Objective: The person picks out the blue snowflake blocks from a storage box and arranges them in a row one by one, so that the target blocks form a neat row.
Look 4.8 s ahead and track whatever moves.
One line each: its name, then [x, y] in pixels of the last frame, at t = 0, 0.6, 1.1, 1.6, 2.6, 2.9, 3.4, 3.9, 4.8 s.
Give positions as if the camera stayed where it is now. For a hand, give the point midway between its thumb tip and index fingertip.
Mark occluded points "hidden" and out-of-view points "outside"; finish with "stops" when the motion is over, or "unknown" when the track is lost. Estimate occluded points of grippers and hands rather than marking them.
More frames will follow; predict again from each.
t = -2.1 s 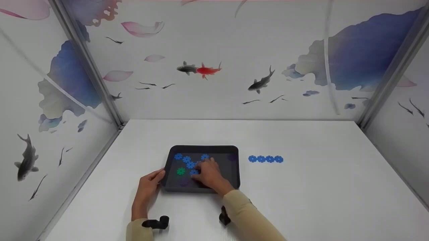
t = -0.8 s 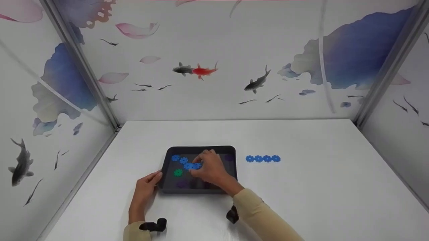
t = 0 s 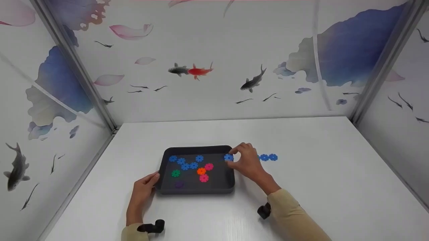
blue snowflake block: [229, 158] [254, 155] [273, 152] [282, 153] [282, 157] stops
right hand: [231, 159] [256, 156] [275, 153] [283, 153] [283, 157] [283, 149] [261, 139] [226, 140] [206, 152]

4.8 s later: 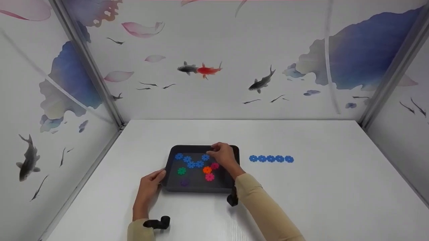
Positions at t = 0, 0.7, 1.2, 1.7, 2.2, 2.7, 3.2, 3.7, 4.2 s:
blue snowflake block: [205, 157] [205, 157] [205, 157] [206, 158] [206, 159] [207, 160] [208, 158] [217, 156] [233, 158]
right hand: [212, 151] [209, 155] [209, 157] [210, 160] [210, 160] [211, 162] [213, 159] [221, 158] [237, 160]

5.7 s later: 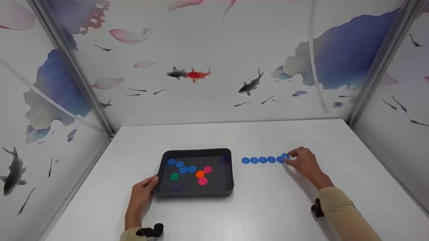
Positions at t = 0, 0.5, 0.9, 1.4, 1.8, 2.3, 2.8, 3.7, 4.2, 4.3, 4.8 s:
right hand: [289, 158] [295, 161] [293, 160] [291, 156] [275, 146] [243, 145] [220, 146] [196, 162] [196, 166] stops

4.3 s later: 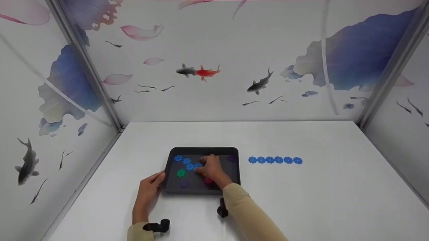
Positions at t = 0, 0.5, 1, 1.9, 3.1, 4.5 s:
blue snowflake block: [198, 166] [198, 166] [198, 166] [198, 168] [206, 166] [262, 159]
right hand: [202, 164] [201, 165] [202, 166] [202, 168] [209, 167] [259, 160]

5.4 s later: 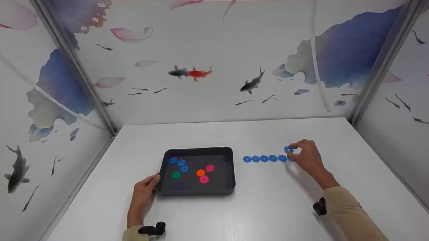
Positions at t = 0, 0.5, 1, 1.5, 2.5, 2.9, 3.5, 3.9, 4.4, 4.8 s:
blue snowflake block: [288, 149] [300, 151] [302, 158] stops
right hand: [291, 151] [302, 153] [303, 158] [302, 158] [284, 145] [254, 145] [216, 156] [197, 161] [191, 165] [190, 167]

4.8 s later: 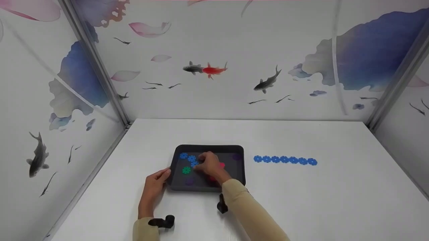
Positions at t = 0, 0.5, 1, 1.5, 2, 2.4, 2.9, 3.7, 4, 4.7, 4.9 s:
blue snowflake block: [194, 164] [194, 164] [194, 165] [196, 166] [198, 164] [208, 159] [226, 151] [271, 143] [292, 145] [319, 157] [320, 159]
right hand: [200, 163] [198, 164] [198, 166] [200, 167] [203, 165] [212, 160] [230, 152] [274, 146] [294, 148] [321, 159] [323, 162]

